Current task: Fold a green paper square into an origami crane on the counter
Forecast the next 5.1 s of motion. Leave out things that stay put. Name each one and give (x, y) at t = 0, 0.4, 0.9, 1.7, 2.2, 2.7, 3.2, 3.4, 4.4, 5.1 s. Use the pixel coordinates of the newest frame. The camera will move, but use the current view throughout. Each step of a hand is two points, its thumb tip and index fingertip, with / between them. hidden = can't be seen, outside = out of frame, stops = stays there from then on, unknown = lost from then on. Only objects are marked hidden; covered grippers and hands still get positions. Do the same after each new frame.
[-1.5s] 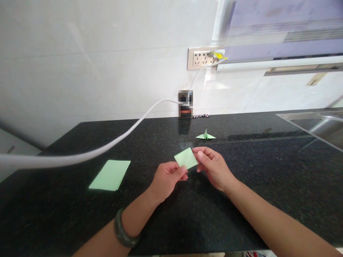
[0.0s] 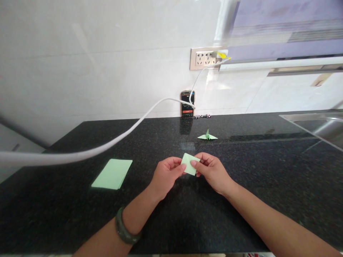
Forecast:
folded green paper square: (190, 164) (186, 168) (187, 168) (188, 172) (188, 173) (188, 174) (188, 175) (187, 175) (184, 169) (182, 172)
left hand: (187, 165)/(188, 164) (183, 161)/(185, 161) (182, 161)/(185, 163) (185, 165)/(188, 165) (186, 166)/(189, 168) (185, 167)/(188, 170) (185, 167)/(189, 170) (186, 167)/(189, 170) (181, 160)/(182, 162) (182, 161)/(182, 163)
right hand: (192, 162)/(192, 164) (189, 165)/(190, 168) (190, 163)/(191, 167) (191, 167)/(186, 165) (191, 167)/(187, 167) (191, 167)/(187, 169) (191, 167)/(188, 168) (190, 167)/(188, 167) (193, 170)/(184, 163) (191, 175)/(183, 174)

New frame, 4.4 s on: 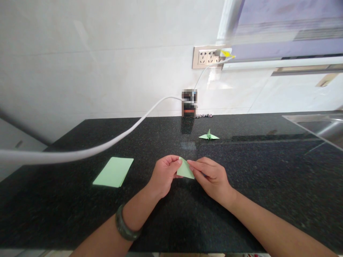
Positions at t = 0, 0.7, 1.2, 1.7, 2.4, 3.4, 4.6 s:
folded green paper square: (185, 169) (183, 172) (183, 173) (182, 172) (183, 172) (182, 174) (193, 177)
left hand: (183, 160)/(184, 162) (183, 161)/(184, 163) (184, 162)/(183, 164) (183, 160)/(181, 164) (184, 161)/(183, 164) (174, 153)/(183, 167) (193, 174)/(194, 179)
right hand: (194, 170)/(186, 163) (192, 175)/(184, 174) (191, 176)/(185, 176) (187, 168)/(189, 175) (187, 172)/(191, 178) (186, 175)/(191, 181) (194, 168)/(194, 175)

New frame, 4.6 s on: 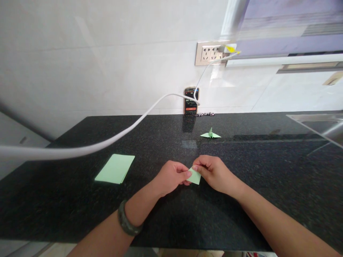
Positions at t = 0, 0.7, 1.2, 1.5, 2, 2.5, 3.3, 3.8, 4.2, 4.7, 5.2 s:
folded green paper square: (195, 176) (185, 157) (188, 158) (188, 160) (189, 162) (189, 162) (189, 159) stops
left hand: (195, 173)/(195, 177) (183, 158)/(185, 161) (187, 165)/(191, 162) (187, 165)/(191, 164) (185, 167)/(190, 167) (186, 167)/(191, 165) (189, 163)/(193, 164) (193, 167)/(194, 161) (192, 167)/(194, 163) (191, 165)/(192, 163) (193, 166)/(192, 165)
right hand: (196, 167)/(196, 173) (200, 167)/(189, 162) (200, 164)/(192, 164) (198, 168)/(190, 166) (198, 171)/(186, 168) (197, 169)/(191, 169) (196, 161)/(193, 164) (195, 161)/(194, 164) (195, 161)/(195, 162) (196, 159)/(197, 150) (193, 163)/(194, 166)

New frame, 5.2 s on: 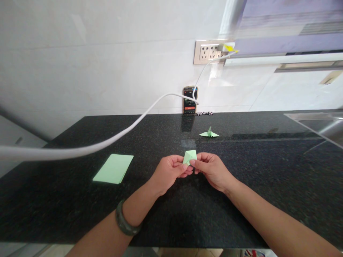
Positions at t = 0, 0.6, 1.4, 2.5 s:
left hand: (191, 165)/(191, 164) (190, 164)/(191, 169) (186, 158)/(191, 170) (192, 167)/(189, 173)

